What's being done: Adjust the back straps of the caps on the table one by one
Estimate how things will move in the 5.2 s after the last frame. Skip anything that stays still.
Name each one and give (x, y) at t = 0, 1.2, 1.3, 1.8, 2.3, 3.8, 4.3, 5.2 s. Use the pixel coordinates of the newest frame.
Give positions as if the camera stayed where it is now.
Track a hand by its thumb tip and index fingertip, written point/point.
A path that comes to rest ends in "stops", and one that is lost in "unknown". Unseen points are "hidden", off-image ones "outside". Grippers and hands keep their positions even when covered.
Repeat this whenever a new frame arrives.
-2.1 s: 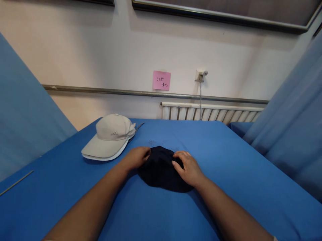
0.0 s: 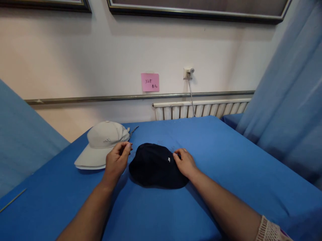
navy baseball cap: (155, 166) (151, 166) (151, 166) (149, 164) (169, 132) (202, 119) stops
left hand: (132, 145)/(132, 145) (122, 145)/(123, 142) (122, 145)/(122, 142) (122, 146)/(122, 142) (152, 154)/(152, 152) (172, 158)/(175, 156) (157, 156)/(159, 153) (103, 152)/(77, 147)
right hand: (175, 153)/(174, 154) (177, 158)/(180, 163) (177, 159)/(180, 164) (176, 158)/(177, 159) (188, 141)/(190, 143) unknown

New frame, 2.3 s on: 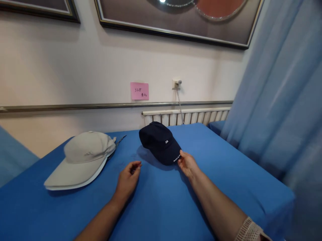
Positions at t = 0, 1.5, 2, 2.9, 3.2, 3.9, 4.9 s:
navy baseball cap: (160, 143) (192, 128) stops
beige baseball cap: (83, 156) (83, 156) (83, 156) (93, 156) (97, 155) (141, 169) (160, 165)
left hand: (141, 167)/(142, 164) (163, 169)/(166, 167) (147, 168)/(150, 165) (86, 169)/(53, 165) (80, 168)/(43, 168) (112, 167)/(113, 162) (147, 165)/(144, 156)

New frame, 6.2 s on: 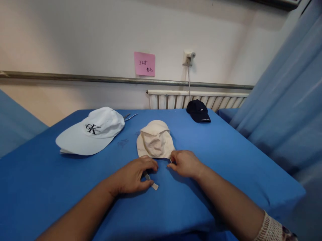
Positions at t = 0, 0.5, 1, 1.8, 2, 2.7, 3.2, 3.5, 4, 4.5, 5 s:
beige baseball cap: (155, 140) (155, 140) (151, 139) (151, 139) (150, 139) (149, 140) (149, 141) stops
left hand: (152, 182)/(158, 174) (154, 173)/(156, 172) (158, 163)/(160, 157) (158, 161)/(158, 160) (157, 161)/(158, 161) (156, 161)/(156, 161) (157, 164)/(157, 163) (158, 164)/(158, 163) (156, 164)/(156, 164) (150, 170)/(151, 168) (150, 171)/(150, 172)
right hand: (169, 165)/(173, 162) (169, 158)/(170, 160) (162, 156)/(163, 158) (162, 162)/(159, 157) (162, 162)/(158, 158) (161, 162)/(159, 158) (159, 166)/(156, 160) (162, 164)/(158, 161) stops

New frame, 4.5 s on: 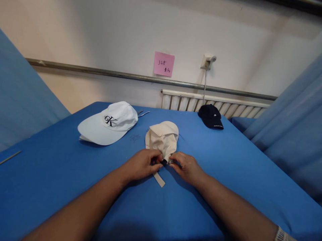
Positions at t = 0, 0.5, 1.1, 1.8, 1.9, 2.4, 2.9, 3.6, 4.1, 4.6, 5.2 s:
left hand: (161, 168)/(162, 165) (162, 169)/(161, 169) (164, 161)/(163, 164) stops

